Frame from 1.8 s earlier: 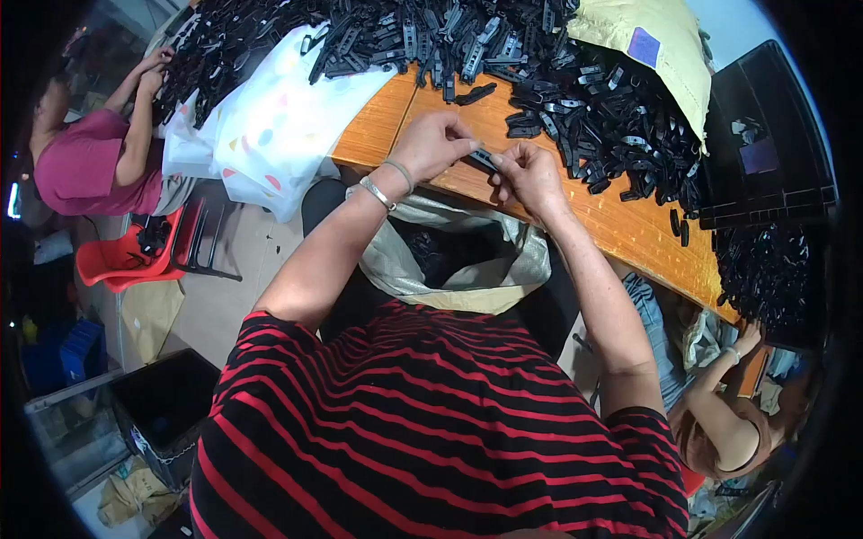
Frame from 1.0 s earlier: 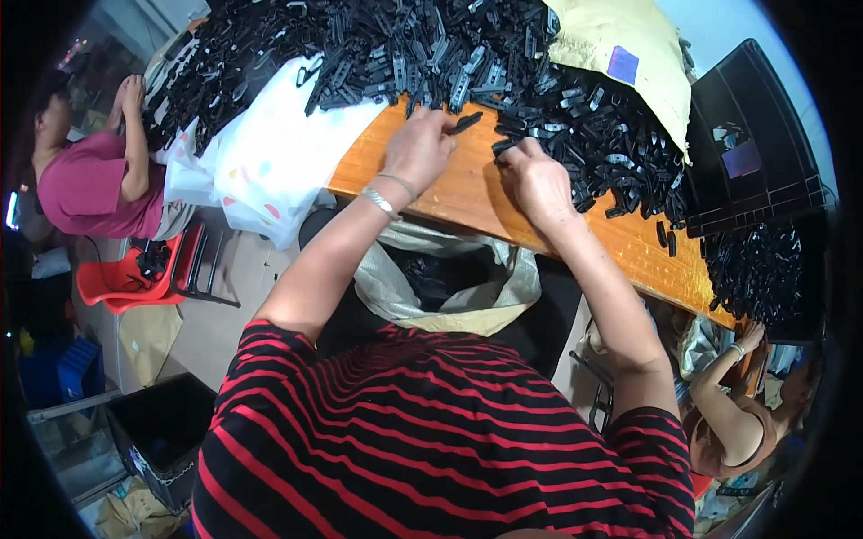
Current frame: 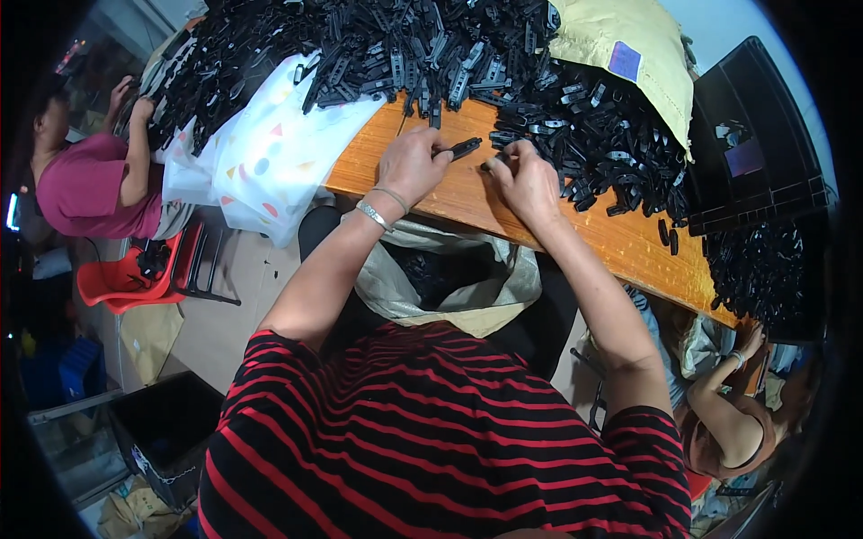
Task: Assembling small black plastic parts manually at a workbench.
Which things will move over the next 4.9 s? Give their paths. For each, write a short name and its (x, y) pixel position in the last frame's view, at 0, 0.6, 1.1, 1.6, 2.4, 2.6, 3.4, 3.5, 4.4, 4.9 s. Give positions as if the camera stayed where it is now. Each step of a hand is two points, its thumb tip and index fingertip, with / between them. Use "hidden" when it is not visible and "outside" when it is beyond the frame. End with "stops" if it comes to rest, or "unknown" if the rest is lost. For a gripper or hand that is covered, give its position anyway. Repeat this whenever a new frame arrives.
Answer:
long black plastic strip: (464, 148) (448, 154) (467, 168) (473, 176) hidden hidden hidden hidden hidden hidden
short black plastic clip: (489, 164) (454, 171) (471, 174) (473, 179) hidden hidden hidden hidden hidden hidden
long black plastic strip: hidden hidden hidden hidden hidden (412, 108) (450, 147) (453, 149) (457, 170) hidden
short black plastic clip: hidden hidden hidden hidden (500, 133) (479, 147) (459, 169) (462, 166) (457, 176) hidden
left hand: (447, 154)/(441, 151) (431, 160)/(427, 159) (456, 159)/(447, 156) (462, 162)/(446, 161) (420, 104)/(405, 99) (416, 107)/(403, 104) (443, 161)/(440, 145) (451, 158)/(449, 144) (444, 169)/(429, 165) (430, 119)/(439, 106)
right hand: (497, 158)/(510, 154) (469, 172)/(475, 166) (479, 165)/(486, 173) (481, 167)/(490, 175) (503, 147)/(508, 145) (484, 149)/(490, 151) (462, 153)/(470, 137) (468, 144)/(470, 136) (461, 167)/(479, 175) (528, 153)/(528, 144)

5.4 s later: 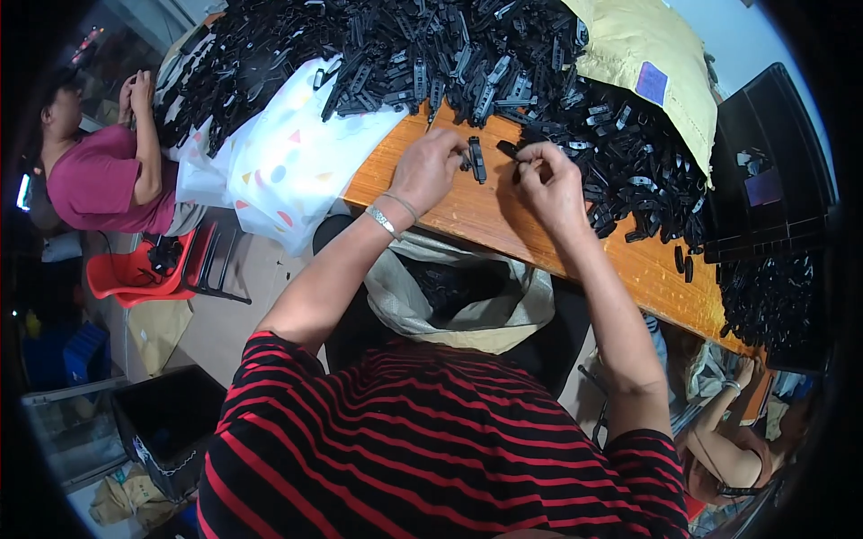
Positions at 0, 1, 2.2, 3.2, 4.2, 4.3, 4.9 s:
long black plastic strip: (465, 158) (491, 185) hidden hidden hidden hidden hidden
short black plastic clip: (526, 167) (495, 191) hidden hidden hidden hidden hidden
long black plastic strip: (477, 159) (476, 153) (474, 140) (482, 156) (487, 185) (486, 185) (481, 204)
short black plastic clip: (510, 150) (510, 150) (503, 164) (494, 167) (485, 190) (485, 190) (481, 209)
left hand: (459, 159)/(461, 150) (484, 179)/(481, 171) (475, 157)/(466, 150) (472, 158)/(474, 150) (474, 174)/(465, 175) (473, 174)/(464, 175) (466, 197)/(453, 192)
right hand: (522, 168)/(523, 160) (503, 183)/(510, 194) (501, 173)/(518, 166) (499, 163)/(497, 170) (494, 178)/(503, 185) (494, 178)/(503, 186) (488, 204)/(502, 209)

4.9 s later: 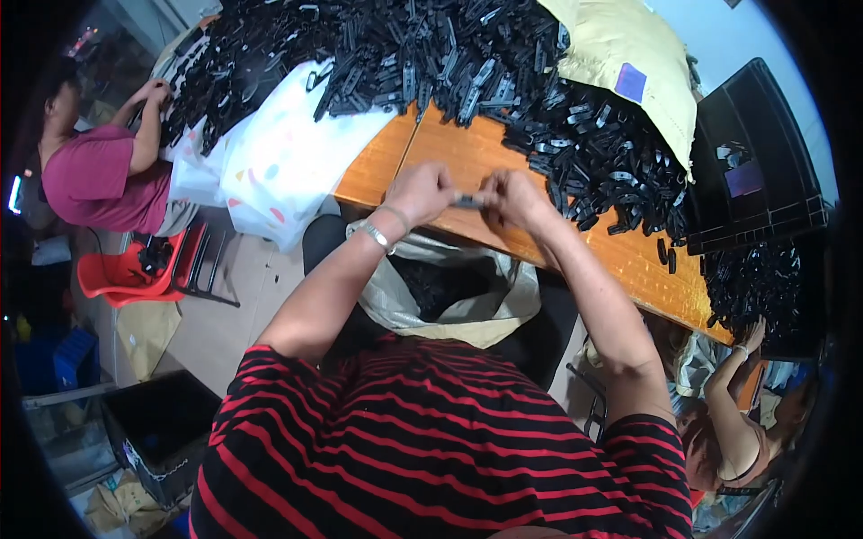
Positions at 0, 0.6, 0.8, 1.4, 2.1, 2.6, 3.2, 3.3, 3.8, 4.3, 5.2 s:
long black plastic strip: hidden (458, 99) (458, 110) (469, 157) (472, 158) (473, 176) (469, 218) hidden hidden hidden hidden
short black plastic clip: hidden (501, 146) (487, 154) (465, 177) (481, 166) (472, 182) (469, 222) hidden hidden hidden hidden
long black plastic strip: hidden hidden hidden hidden (463, 139) (463, 139) (463, 139) (463, 139) (473, 152) (471, 152) (483, 174)
short black plastic clip: hidden hidden hidden hidden hidden (536, 178) (536, 178) (536, 178) (501, 177) (483, 181) (482, 180)
left hand: (453, 194)/(441, 189) (466, 123)/(473, 104) (454, 137)/(463, 127) (455, 155)/(457, 149) (472, 167)/(476, 155) (461, 167)/(454, 166) (455, 196)/(448, 191) (455, 195)/(452, 188) (462, 148)/(461, 141) (469, 148)/(461, 152) (474, 160)/(470, 156)
right hand: (475, 200)/(489, 205) (511, 153)/(519, 145) (491, 162)/(504, 155) (477, 188)/(486, 181) (494, 159)/(491, 169) (480, 170)/(491, 182) (482, 204)/(493, 211) (498, 210)/(509, 214) (502, 186)/(510, 178) (488, 166)/(485, 148) (489, 172)/(492, 178)

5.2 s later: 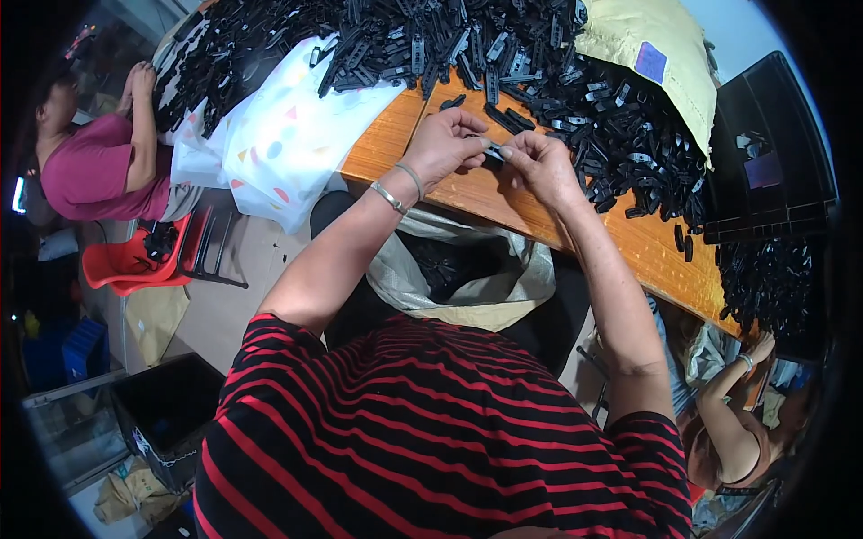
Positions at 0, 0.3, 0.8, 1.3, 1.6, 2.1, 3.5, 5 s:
long black plastic strip: (503, 120) (503, 120) (503, 120) (504, 115) (496, 136) (481, 141) hidden hidden
short black plastic clip: (519, 119) (519, 119) (519, 119) (516, 110) (515, 129) (494, 157) hidden hidden
long black plastic strip: (452, 104) (452, 104) (452, 104) (452, 104) (452, 104) (452, 104) (459, 104) (498, 157)
short black plastic clip: hidden hidden hidden hidden hidden hidden (567, 169) (500, 165)
left hand: (485, 136)/(481, 132) (480, 143)/(472, 142) (472, 153)/(460, 152) (494, 124)/(499, 114) (482, 132)/(483, 124) (472, 140)/(466, 139) (445, 120)/(438, 107) (485, 151)/(471, 147)
right hand: (502, 149)/(505, 156) (498, 152)/(506, 161) (495, 163)/(510, 170) (523, 122)/(519, 113) (518, 130)/(515, 120) (506, 142)/(511, 139) (567, 177)/(578, 171) (500, 157)/(513, 168)

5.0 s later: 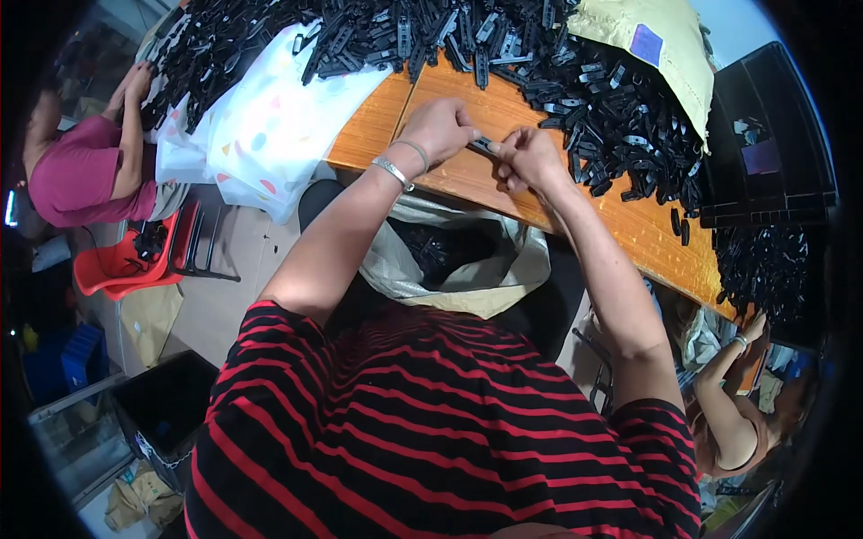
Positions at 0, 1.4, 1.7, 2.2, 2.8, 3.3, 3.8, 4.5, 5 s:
long black plastic strip: hidden (464, 101) (464, 114) (450, 113) (448, 129) (455, 137) (455, 139) (481, 129) (466, 135)
short black plastic clip: hidden (482, 141) (482, 142) (473, 134) (453, 147) (455, 143) (440, 167) (463, 141) (465, 143)
left hand: (472, 137)/(458, 133) (452, 114)/(464, 108) (459, 104)/(463, 98) (442, 119)/(436, 116) (440, 128)/(437, 126) (448, 129)/(435, 131) (443, 139)/(426, 137) (456, 140)/(452, 122) (453, 128)/(446, 126)
right hand: (488, 142)/(501, 153) (491, 149)/(498, 142) (492, 152)/(503, 140) (474, 147)/(488, 138) (464, 132)/(469, 110) (467, 131)/(471, 138) (469, 135)/(478, 144) (502, 130)/(503, 142) (476, 130)/(486, 142)

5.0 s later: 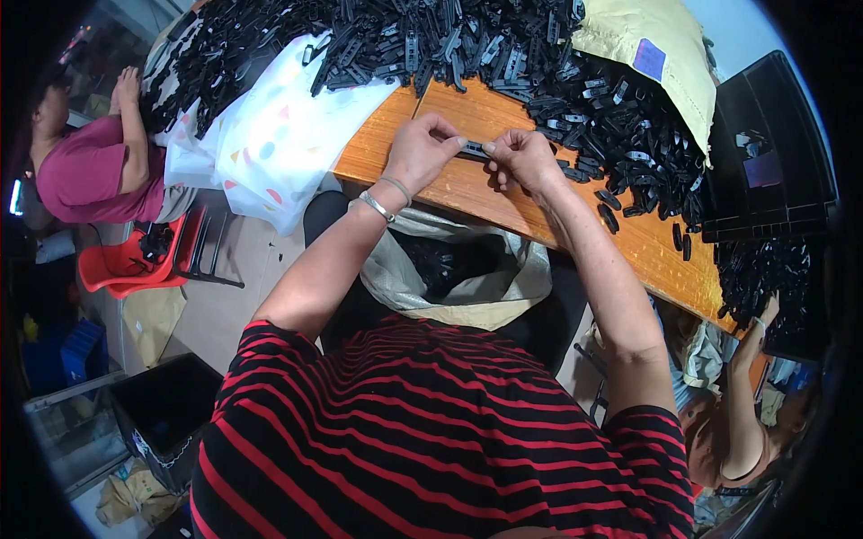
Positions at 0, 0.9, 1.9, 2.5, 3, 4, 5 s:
long black plastic strip: hidden hidden (482, 75) (489, 144) (486, 161) hidden hidden
short black plastic clip: hidden (553, 165) (479, 166) (493, 152) (483, 168) hidden hidden
long black plastic strip: hidden hidden hidden hidden hidden (483, 95) (502, 153)
left hand: (462, 140)/(455, 137) (449, 110)/(453, 98) (469, 102)/(474, 101) (471, 120)/(471, 115) (476, 149)/(464, 147) (480, 83)/(485, 80) (495, 143)/(491, 141)
right hand: (484, 142)/(494, 155) (570, 180)/(576, 167) (491, 179)/(494, 176) (504, 145)/(503, 155) (495, 157)/(506, 168) (500, 166)/(503, 158) (510, 149)/(515, 155)

